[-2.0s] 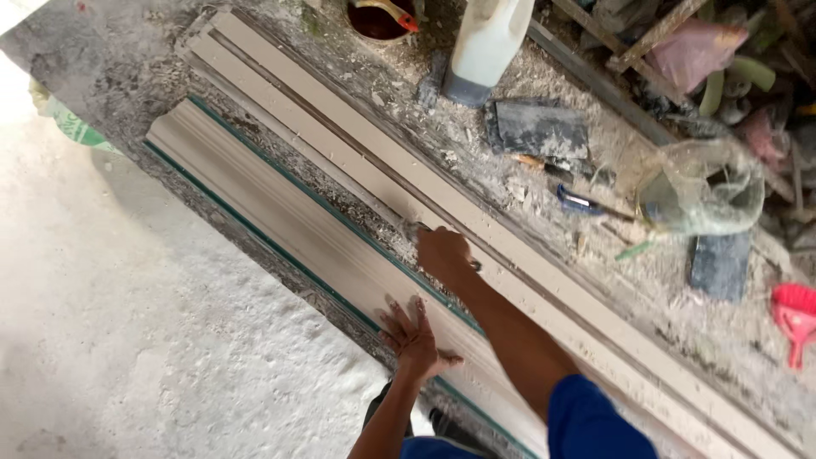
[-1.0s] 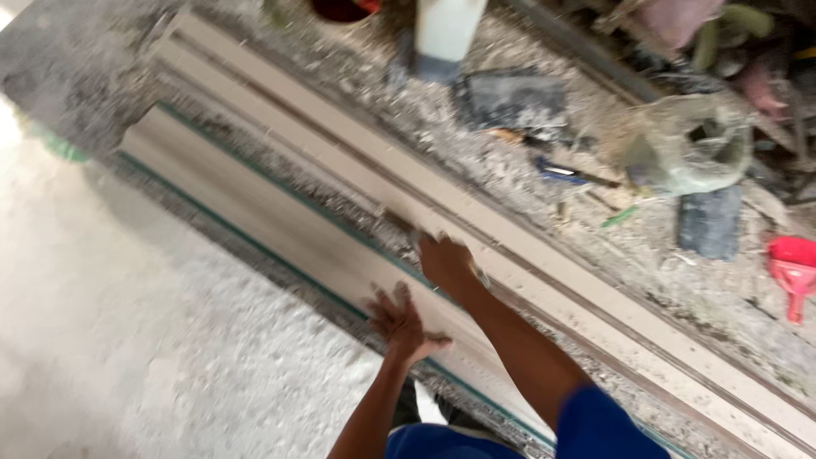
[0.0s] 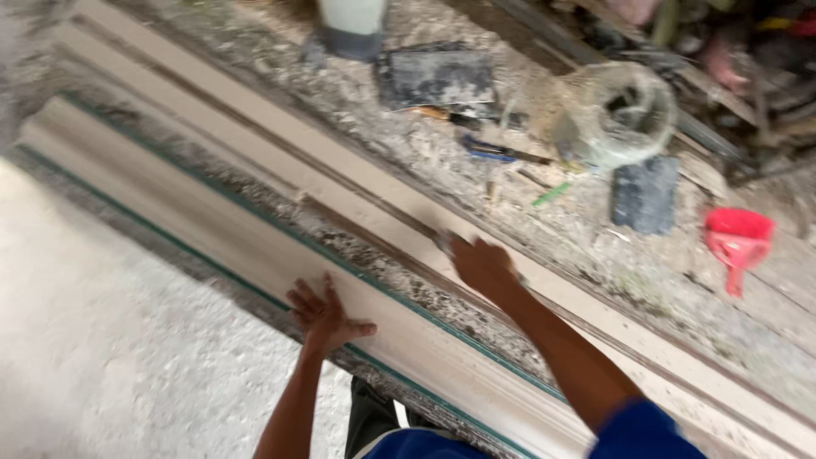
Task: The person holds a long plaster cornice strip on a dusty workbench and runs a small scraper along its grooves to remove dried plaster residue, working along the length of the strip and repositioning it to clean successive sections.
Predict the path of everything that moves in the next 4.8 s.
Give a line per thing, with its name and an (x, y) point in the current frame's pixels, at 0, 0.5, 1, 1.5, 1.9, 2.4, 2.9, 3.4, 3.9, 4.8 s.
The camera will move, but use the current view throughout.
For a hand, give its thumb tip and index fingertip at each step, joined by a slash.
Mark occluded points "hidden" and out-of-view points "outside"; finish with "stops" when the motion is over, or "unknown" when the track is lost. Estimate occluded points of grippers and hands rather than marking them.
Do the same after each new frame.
small metal scraper: (451, 244) (544, 274) (564, 283) (544, 288) (538, 285) (603, 335) (620, 340) (505, 267) (642, 370) (524, 265)
left hand: (377, 329)/(323, 275) (356, 330)/(302, 275) (358, 328)/(301, 273) (422, 269)/(375, 221) (426, 282)/(378, 225) (427, 285)/(382, 228) (429, 284)/(381, 224) (415, 280)/(371, 218) (407, 271)/(366, 212) (443, 294)/(406, 226)
right hand: (458, 259)/(452, 236) (538, 282)/(533, 264) (552, 288)/(555, 273) (544, 298)/(543, 280) (533, 293)/(520, 267) (596, 339)/(598, 318) (607, 343)/(611, 323) (507, 272)/(503, 255) (652, 387)/(652, 367) (519, 275)/(524, 256)

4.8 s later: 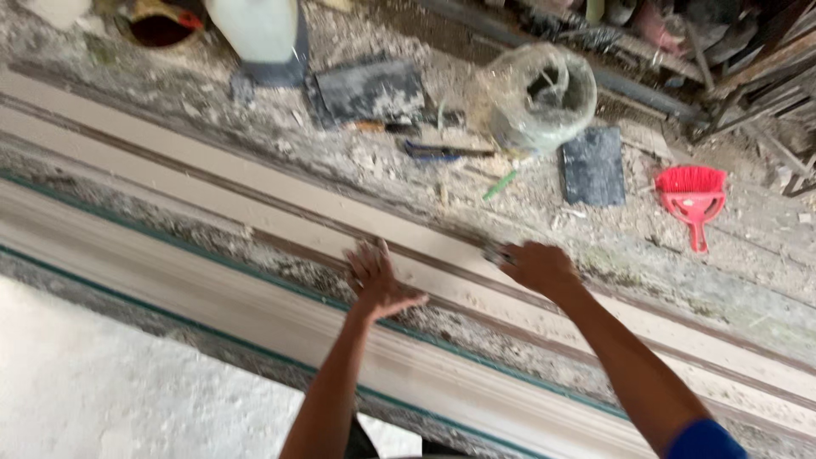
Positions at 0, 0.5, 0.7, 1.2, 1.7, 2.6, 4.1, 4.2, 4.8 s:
small metal scraper: (501, 255) (381, 221) (441, 244) (419, 248) (364, 215) (431, 242) (372, 219) (438, 247) (502, 286)
left hand: (428, 298)/(380, 238) (408, 285)/(378, 235) (311, 225)/(255, 192) (309, 243)/(249, 197) (299, 246)/(239, 202) (307, 245)/(247, 199) (294, 241)/(238, 195) (294, 237)/(237, 196) (275, 252)/(238, 196)
right hand: (498, 266)/(500, 246) (381, 228)/(389, 215) (429, 251)/(442, 245) (422, 256)/(432, 246) (364, 220)/(364, 211) (411, 239)/(423, 241) (363, 223)/(370, 225) (428, 244)/(439, 247) (485, 289)/(481, 271)

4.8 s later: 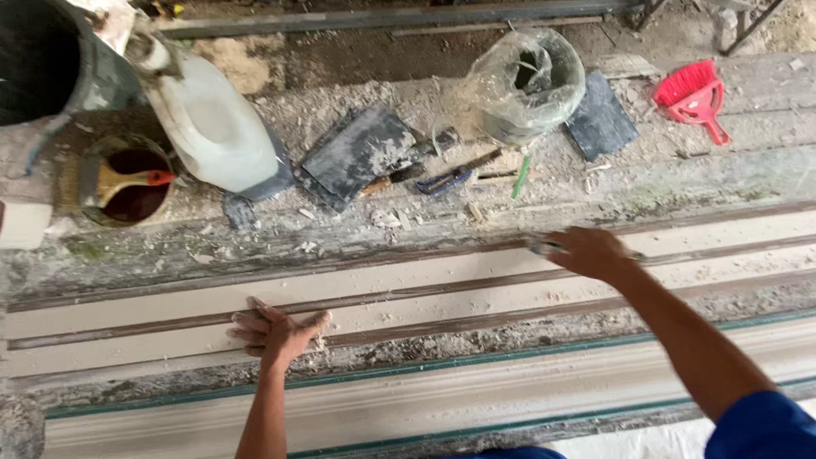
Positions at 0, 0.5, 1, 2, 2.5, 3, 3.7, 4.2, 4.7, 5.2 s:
small metal scraper: (549, 249) (521, 248) (424, 255) (349, 256) (304, 265) (333, 258) (283, 265) (498, 245) (356, 265) (310, 274)
left hand: (329, 327)/(267, 297) (329, 315)/(259, 300) (356, 307)/(275, 296) (312, 323)/(246, 298) (317, 329)/(247, 305) (323, 311)/(252, 303) (317, 314)/(247, 311) (290, 315)/(216, 313) (287, 322)/(212, 311) (304, 314)/(227, 311)
right hand: (536, 260)/(522, 245) (503, 259)/(497, 237) (426, 270)/(422, 253) (363, 264)/(364, 252) (314, 271)/(312, 260) (336, 271)/(335, 251) (284, 272)/(302, 276) (488, 255)/(494, 242) (365, 270)/(368, 261) (306, 282)/(321, 276)

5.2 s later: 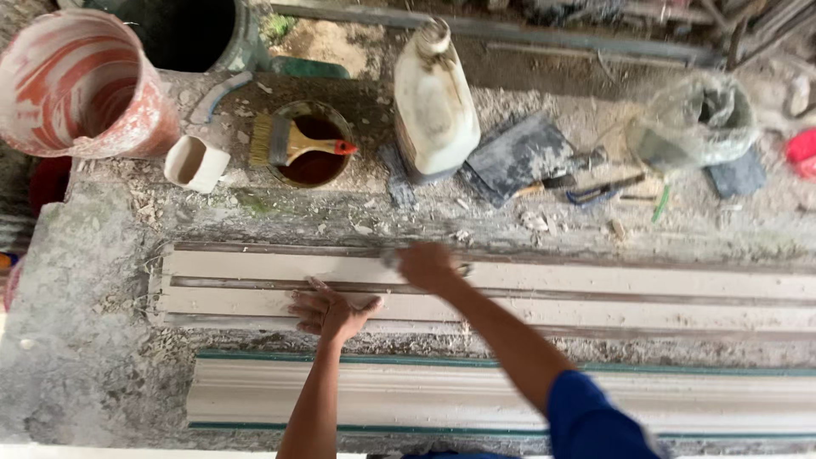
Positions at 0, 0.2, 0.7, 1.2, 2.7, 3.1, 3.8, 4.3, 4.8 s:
small metal scraper: (398, 259) (428, 255) (362, 244) (622, 279) (475, 381) (478, 327) (464, 273) (433, 271) (426, 273)
left hand: (379, 296)/(306, 280) (391, 295)/(318, 280) (399, 295)/(328, 279) (377, 302)/(309, 282) (365, 345)/(341, 322) (398, 347)/(325, 341) (433, 339)/(357, 330) (434, 336)/(361, 328) (436, 335)/(366, 329)
right hand: (395, 266)/(405, 262) (426, 262)/(429, 258) (355, 252)/(361, 242) (610, 271)/(616, 277) (474, 396)/(479, 373) (474, 343)/(485, 315) (474, 281)/(468, 261) (449, 280)/(452, 271) (444, 281)/(439, 266)

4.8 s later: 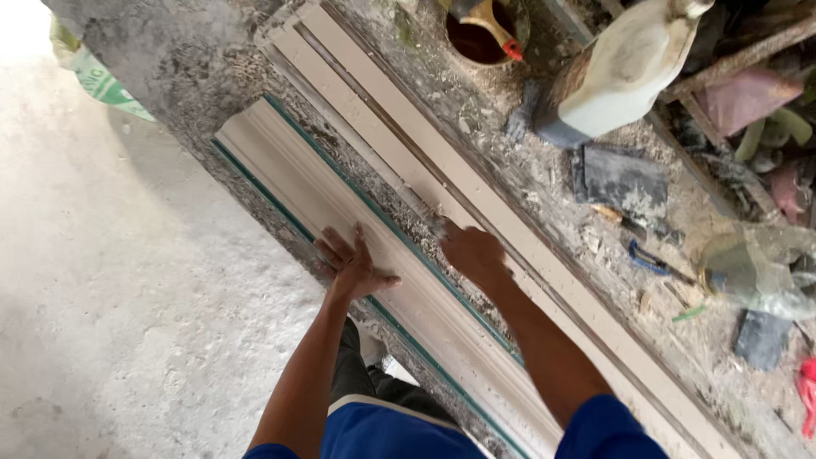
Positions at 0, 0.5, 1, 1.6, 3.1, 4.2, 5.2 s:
small metal scraper: (441, 228) (449, 232) (439, 237) (424, 218) (436, 249) (394, 194) (382, 186)
left hand: (401, 282)/(354, 229) (403, 281)/(356, 224) (405, 282)/(354, 225) (407, 292)/(359, 235) (407, 326)/(362, 266) (413, 302)/(365, 246) (399, 305)/(352, 248)
right hand: (450, 244)/(453, 234) (456, 250)/(459, 243) (448, 253)/(448, 234) (440, 239)/(437, 221) (428, 267)/(432, 264) (405, 219)/(410, 209) (392, 206)/(392, 203)

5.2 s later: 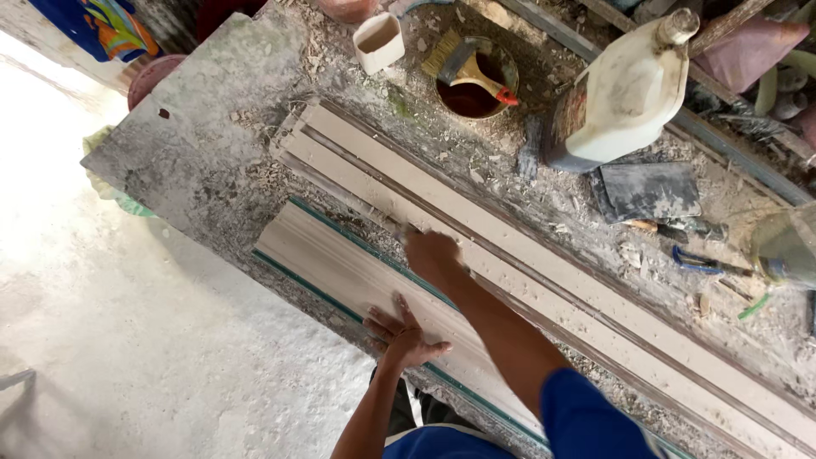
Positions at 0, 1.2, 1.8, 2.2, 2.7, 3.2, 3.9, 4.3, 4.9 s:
small metal scraper: (408, 235) (431, 261) (609, 358) (532, 302) (515, 287) (521, 284) (476, 255) (464, 356) (497, 387)
left hand: (451, 345)/(392, 297) (423, 341)/(370, 296) (395, 334)/(345, 281) (389, 341)/(343, 285) (402, 337)/(342, 289) (413, 342)/(356, 296) (415, 335)/(359, 285) (380, 331)/(345, 277) (425, 307)/(419, 301)
right hand: (422, 252)/(421, 248) (438, 279)/(438, 259) (597, 361)/(608, 344) (536, 318)/(538, 294) (526, 305)/(525, 291) (527, 299)/(525, 283) (481, 265)/(482, 254) (460, 375)/(468, 347) (487, 387)/(509, 380)

